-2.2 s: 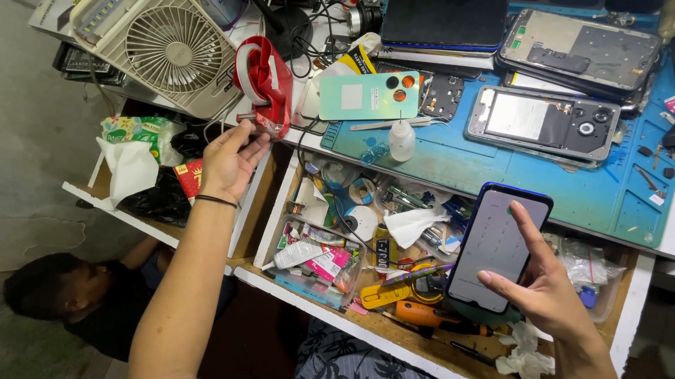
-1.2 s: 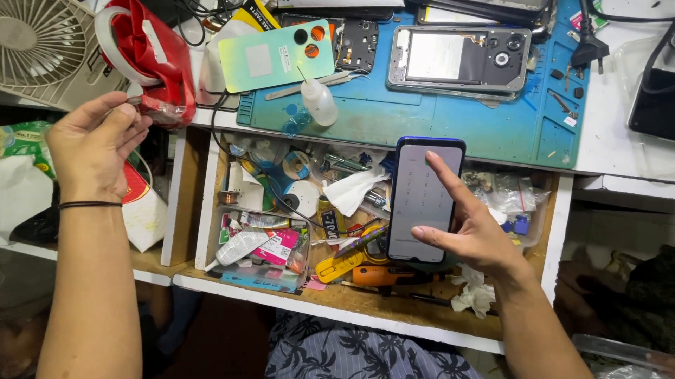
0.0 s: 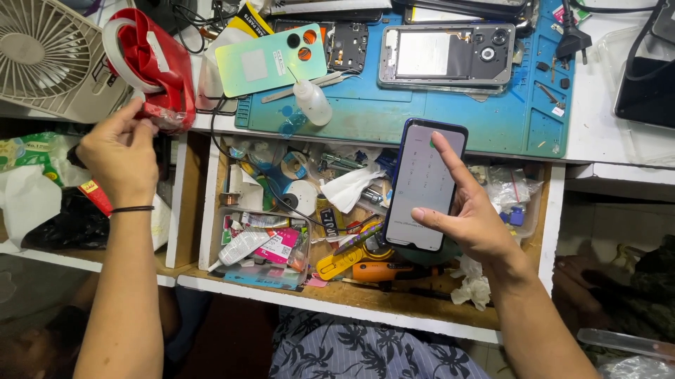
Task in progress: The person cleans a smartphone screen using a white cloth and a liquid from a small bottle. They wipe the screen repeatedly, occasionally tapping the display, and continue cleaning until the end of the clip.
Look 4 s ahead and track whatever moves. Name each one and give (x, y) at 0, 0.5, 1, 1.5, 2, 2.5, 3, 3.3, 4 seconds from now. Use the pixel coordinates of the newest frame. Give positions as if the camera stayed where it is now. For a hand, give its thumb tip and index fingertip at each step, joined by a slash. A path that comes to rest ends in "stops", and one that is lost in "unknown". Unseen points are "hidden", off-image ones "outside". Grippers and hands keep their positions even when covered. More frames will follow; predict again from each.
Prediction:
blue smartphone: (426, 185) (429, 179) (403, 214) (403, 213) (403, 211) (397, 220) stops
left hand: (144, 121)/(140, 100) (248, 160)/(221, 128) (410, 148)/(406, 101) (404, 158)/(391, 108) (415, 163)/(391, 109) (383, 151)/(378, 111) (397, 160)/(394, 164) (399, 159)/(394, 166) (400, 168)/(393, 163)
right hand: (414, 213)/(434, 137) (417, 207)/(436, 136) (403, 243)/(394, 177) (405, 246)/(393, 180) (404, 245)/(388, 179) (407, 249)/(386, 190) (409, 253)/(387, 195) (409, 250)/(389, 186) (408, 252)/(386, 192)

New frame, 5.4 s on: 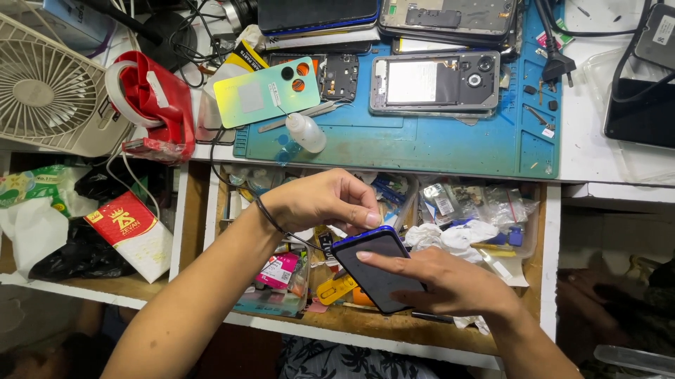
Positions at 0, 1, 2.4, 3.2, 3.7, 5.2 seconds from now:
blue smartphone: (380, 271) (403, 252) (497, 187) (501, 191) (407, 171) (400, 234)
left hand: (375, 221)/(370, 226) (417, 203)/(433, 172) (449, 234)/(429, 203) (451, 220)/(436, 202) (361, 167)/(358, 140) (382, 199)/(393, 179)
right hand: (391, 296)/(361, 255) (412, 280)/(391, 227) (462, 197)/(560, 168) (466, 197)/(565, 173) (455, 337)/(405, 305) (399, 262)/(391, 198)

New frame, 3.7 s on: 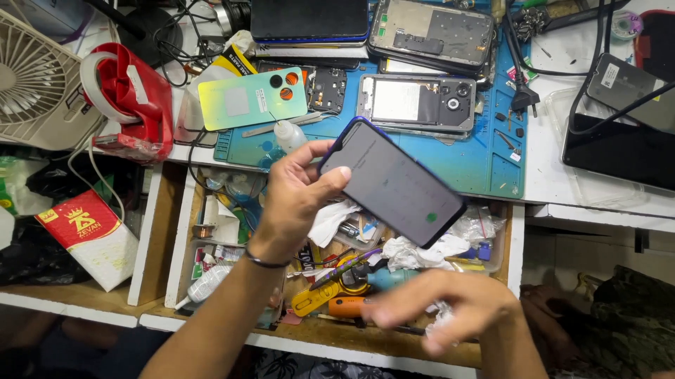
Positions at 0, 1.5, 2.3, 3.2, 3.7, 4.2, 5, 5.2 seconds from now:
blue smartphone: (392, 182) (382, 243) (387, 226) stops
left hand: (349, 176)/(347, 150) (365, 209)/(376, 190) (354, 229)/(346, 197) (384, 274)/(363, 226) (379, 277)/(360, 227) (353, 259)/(337, 215) (250, 172)/(247, 153) (244, 164)/(245, 147)
right hand: (434, 343)/(387, 312) (379, 271)/(373, 209) (381, 244)/(382, 192) (408, 232)/(387, 190) (396, 237)/(382, 191) (382, 236)/(379, 195) stops

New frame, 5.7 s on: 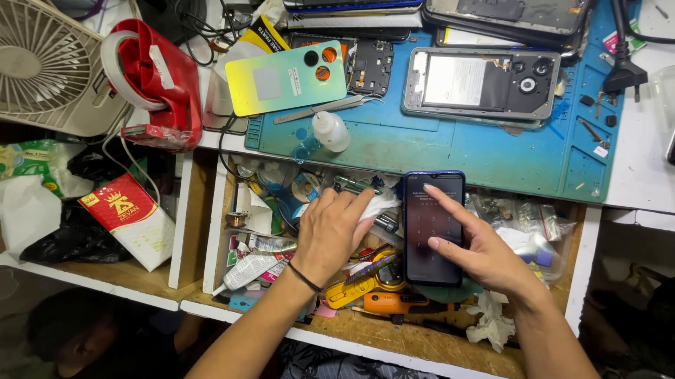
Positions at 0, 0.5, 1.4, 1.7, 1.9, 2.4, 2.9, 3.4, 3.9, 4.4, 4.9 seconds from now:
blue smartphone: (435, 228) (439, 233) (443, 235) (443, 234) (444, 234) (444, 234) (443, 236) (443, 236) (443, 239) (446, 246) (443, 238)
white wiping cloth: (377, 206) (367, 204) (397, 166) (397, 166) (397, 166) (397, 166) (397, 166) (397, 166) (397, 166) (397, 166) (377, 155)
small translucent squeeze bottle: (331, 132) (331, 132) (331, 132) (329, 129) (329, 173) (347, 192) (339, 192) (331, 195) (509, 143) (567, 155) (567, 155)
left hand: (368, 221)/(369, 196) (364, 201)/(360, 199) (371, 170)/(353, 153) (343, 136)/(317, 102) (361, 191)/(338, 154) (372, 222)/(340, 199) (364, 223)/(333, 200) (360, 225)/(328, 195) (531, 179)/(543, 129) (543, 175)/(547, 109) (390, 129)/(381, 124)
right hand: (433, 243)/(431, 186) (437, 245)/(431, 188) (441, 247)/(433, 190) (442, 247)/(434, 190) (442, 247)/(434, 191) (443, 249)/(434, 191) (444, 249)/(434, 192) (445, 248)/(435, 191) (445, 246)/(432, 199) stops

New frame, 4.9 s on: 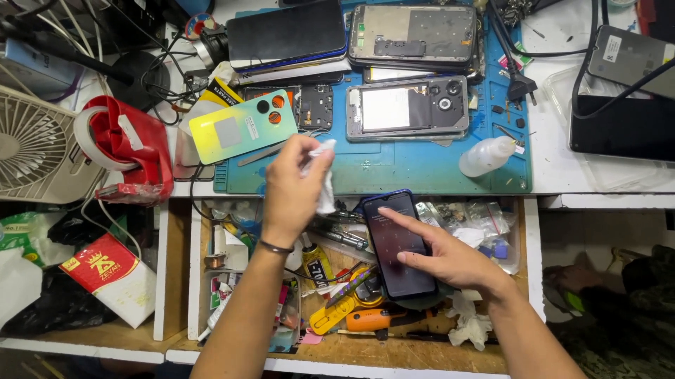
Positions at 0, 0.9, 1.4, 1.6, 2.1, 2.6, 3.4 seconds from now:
blue smartphone: (400, 245) (401, 233) stops
white wiping cloth: (322, 179) (308, 210) (305, 209) (305, 209) (303, 209) (341, 185) (376, 184)
left hand: (335, 156)/(327, 153) (318, 186)/(315, 187) (311, 185)/(312, 178) (310, 186)/(305, 201) (310, 190)/(307, 183) (333, 198)/(338, 189) (363, 192)/(375, 187)
right hand: (401, 256)/(383, 208) (401, 246)/(391, 196) (401, 246)/(391, 196) (400, 247)/(391, 195) (401, 245)/(391, 195) stops

